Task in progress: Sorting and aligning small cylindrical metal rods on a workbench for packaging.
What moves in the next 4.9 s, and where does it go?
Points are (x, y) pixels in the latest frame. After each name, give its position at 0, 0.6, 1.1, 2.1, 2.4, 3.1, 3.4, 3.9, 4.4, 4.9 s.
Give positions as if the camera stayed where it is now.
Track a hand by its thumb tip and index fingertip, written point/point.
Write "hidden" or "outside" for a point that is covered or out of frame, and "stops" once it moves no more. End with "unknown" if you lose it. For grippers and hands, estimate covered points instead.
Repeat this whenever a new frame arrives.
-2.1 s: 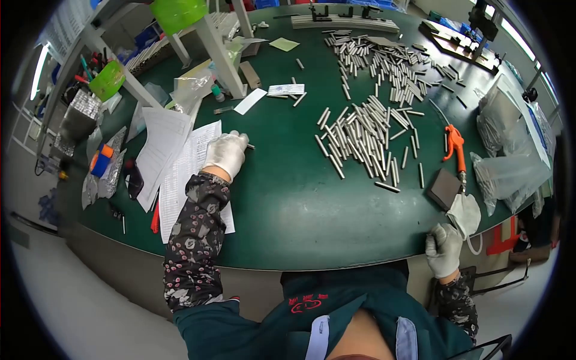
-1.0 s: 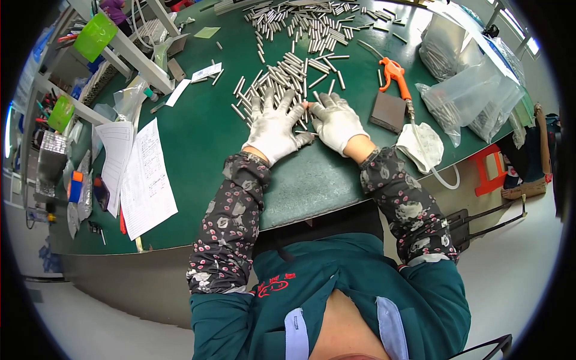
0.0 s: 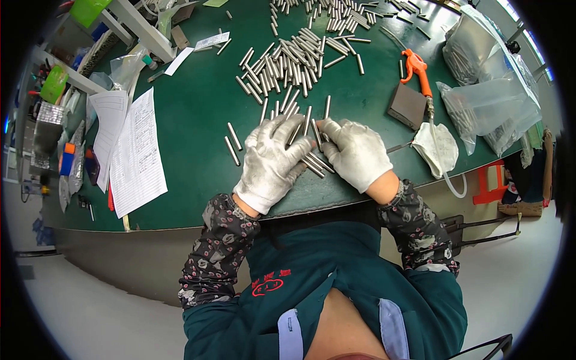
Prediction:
batch of metal rods: (304, 144) (311, 157) (318, 166) (319, 172) stops
left hand: (302, 168)/(306, 144) (299, 161)/(305, 139) (295, 177)/(290, 163) (294, 171)/(307, 161) (289, 146)/(283, 135) (283, 146)/(275, 144) (279, 156)/(269, 152) (277, 164)/(289, 156) (286, 167)/(297, 157) (293, 177)/(300, 166)
right hand: (331, 143)/(324, 129) (326, 183)/(323, 141) (332, 188)/(331, 146) (320, 193)/(320, 148) (350, 125)/(340, 113) (338, 144)/(334, 137) (341, 121)/(339, 119) (347, 176)/(338, 153) (314, 224)/(300, 210) (356, 193)/(357, 192)

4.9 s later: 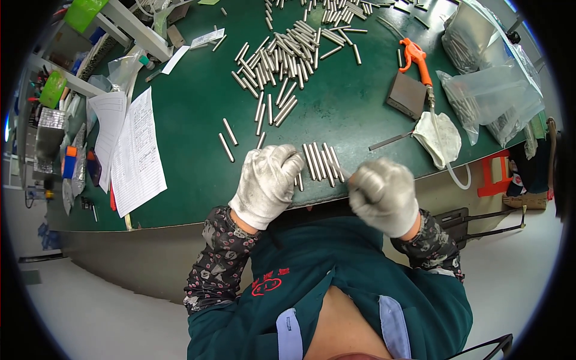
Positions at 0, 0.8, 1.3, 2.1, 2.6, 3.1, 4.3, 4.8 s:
thin file with red handle: (392, 140) (392, 140) (392, 140) (392, 140) (392, 140) (392, 140) (392, 140) (374, 145)
left hand: (293, 170)/(299, 158) (262, 156)/(251, 140) (288, 170)/(300, 164) (265, 129)/(261, 119) (269, 190)/(261, 146) (271, 191)/(277, 134) (289, 198)/(290, 147) (239, 170)/(217, 127)
right hand: (357, 185)/(358, 183) (315, 197)/(312, 139) (314, 186)/(311, 141) (346, 130)/(345, 119) (366, 157)/(358, 139) (365, 160)/(354, 153) (339, 192)/(326, 137) (395, 142)/(384, 136)

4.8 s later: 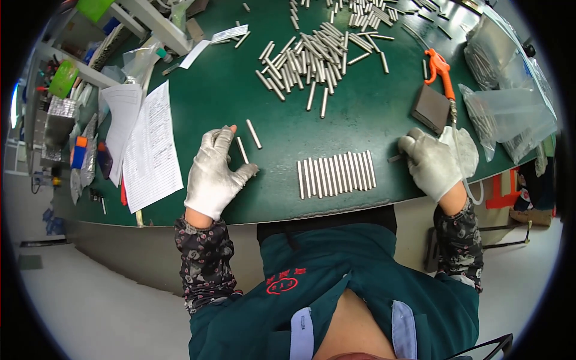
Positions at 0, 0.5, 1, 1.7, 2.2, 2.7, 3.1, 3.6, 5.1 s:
thin file with red handle: (396, 158) (412, 136) stops
left hand: (258, 175)/(237, 129) (266, 164)/(260, 126) (275, 168)/(269, 120) (272, 195)/(273, 156) (253, 182)/(264, 161) (272, 166)/(276, 148) (291, 201)/(289, 154) (285, 142)/(267, 96) (274, 211)/(268, 163)
right hand: (414, 154)/(404, 147) (331, 101)/(320, 93) (341, 113)/(336, 107) (391, 153)/(384, 136) (376, 190)/(371, 142) (373, 191)/(368, 145) (369, 192)/(360, 147) (364, 190)/(364, 145) (301, 154)/(292, 147)

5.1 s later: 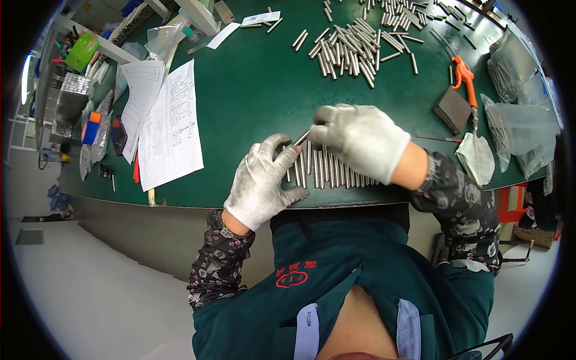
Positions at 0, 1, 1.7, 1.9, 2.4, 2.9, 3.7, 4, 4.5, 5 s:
left hand: (297, 198)/(296, 149) (297, 165)/(299, 142) (275, 161)/(285, 143) (278, 161)/(289, 145) (277, 148)/(289, 132) (283, 157)/(293, 131) (288, 154)/(288, 127) (294, 179)/(278, 157) (278, 166)/(274, 155) (267, 159)/(263, 155)
right hand: (332, 143)/(323, 134) (433, 160)/(429, 146) (435, 174)/(431, 161) (433, 175)/(430, 162) (426, 164)/(425, 154) (370, 222)/(368, 216) (333, 222)/(333, 218) (423, 166)/(424, 148) (426, 147)/(427, 132) (347, 175)/(342, 166)

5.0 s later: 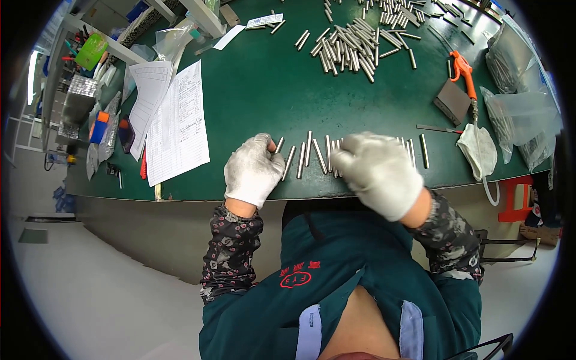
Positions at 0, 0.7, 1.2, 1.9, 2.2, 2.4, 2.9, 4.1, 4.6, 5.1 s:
batch of metal rods: (337, 157) (337, 157) (365, 159) (364, 159) (377, 158) (368, 159) (358, 159) (331, 161) (329, 161) (344, 161)
left hand: (272, 155)/(268, 151) (269, 158)/(279, 147) (308, 189)/(314, 133) (327, 187)/(332, 129) (345, 205)/(358, 151) (329, 207)/(342, 149) (308, 208)/(293, 169) (315, 201)/(316, 146) (296, 195)/(286, 127) (297, 192)/(285, 126)
right hand: (351, 167)/(345, 158) (411, 129)/(409, 121) (416, 173)/(418, 131) (398, 186)/(400, 138) (397, 186)/(404, 137) (392, 196)/(394, 139) (355, 244)/(341, 197) (334, 210)/(329, 160) (356, 204)/(361, 145) (384, 198)/(398, 139)

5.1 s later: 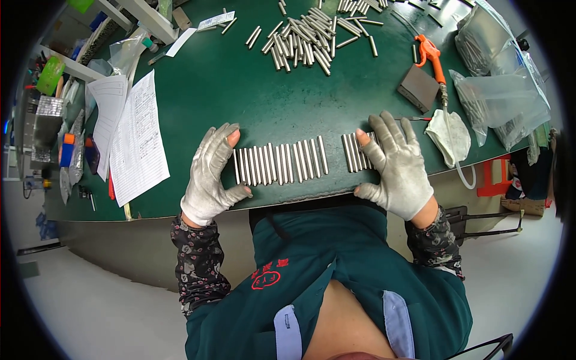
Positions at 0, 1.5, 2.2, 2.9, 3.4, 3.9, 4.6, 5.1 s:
white cloth: (449, 136) (449, 136) (457, 132) (365, 160) (357, 108) (304, 120) (254, 166) (438, 72)
batch of metal rods: (301, 160) (318, 157) (317, 156) (305, 160) (303, 159) (302, 161) (275, 177) (315, 157)
left hand: (257, 197)/(238, 131) (312, 186)/(309, 133) (313, 178)/(309, 136) (345, 217)/(369, 187) (346, 213)/(364, 194) (276, 181)/(238, 132) (280, 190)/(229, 144) (285, 187)/(267, 140)
right hand: (349, 194)/(359, 131) (413, 153)/(430, 119) (467, 127)/(464, 119) (367, 160)/(361, 149) (353, 101)/(348, 95) (301, 127)/(300, 118) (264, 164)/(253, 143) (435, 63)/(443, 55)

